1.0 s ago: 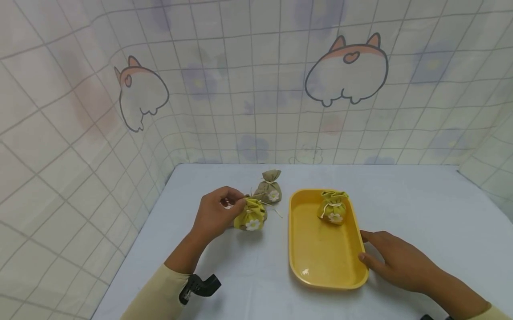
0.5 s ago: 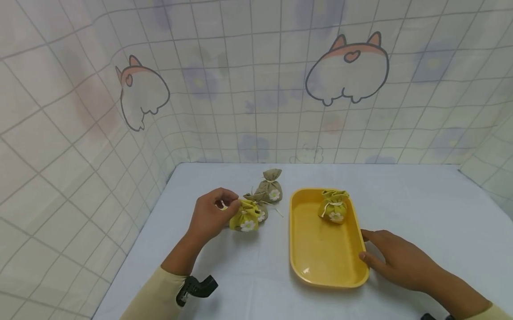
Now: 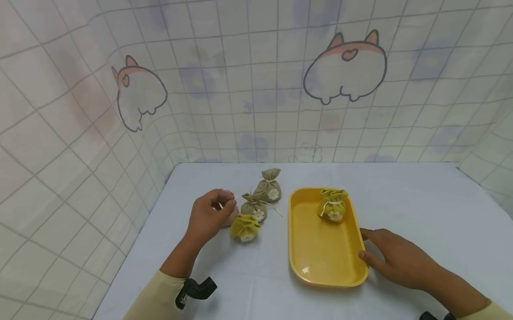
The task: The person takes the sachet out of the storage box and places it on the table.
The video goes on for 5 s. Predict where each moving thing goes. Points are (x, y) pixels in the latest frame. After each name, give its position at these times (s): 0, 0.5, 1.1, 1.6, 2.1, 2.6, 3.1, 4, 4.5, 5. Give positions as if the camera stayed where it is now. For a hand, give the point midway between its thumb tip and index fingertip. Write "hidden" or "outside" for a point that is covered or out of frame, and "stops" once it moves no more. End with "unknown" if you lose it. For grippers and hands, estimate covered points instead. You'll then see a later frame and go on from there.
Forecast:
yellow drawstring sachet with white flower: (333, 206) (333, 206) (333, 206) (333, 206) (333, 206) (333, 206) (333, 206) (334, 208) (328, 213) (318, 207)
left hand: (236, 199) (248, 196) (272, 194) (288, 198) (301, 199) (306, 197) (313, 194) (321, 196) (320, 196) (311, 190)

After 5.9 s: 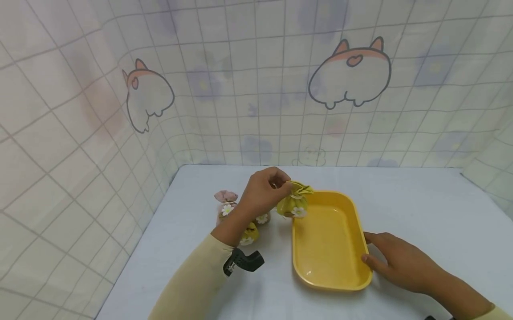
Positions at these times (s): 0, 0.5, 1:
yellow drawstring sachet with white flower: (293, 202) (281, 203) hidden
left hand: (288, 184) (275, 185) unknown

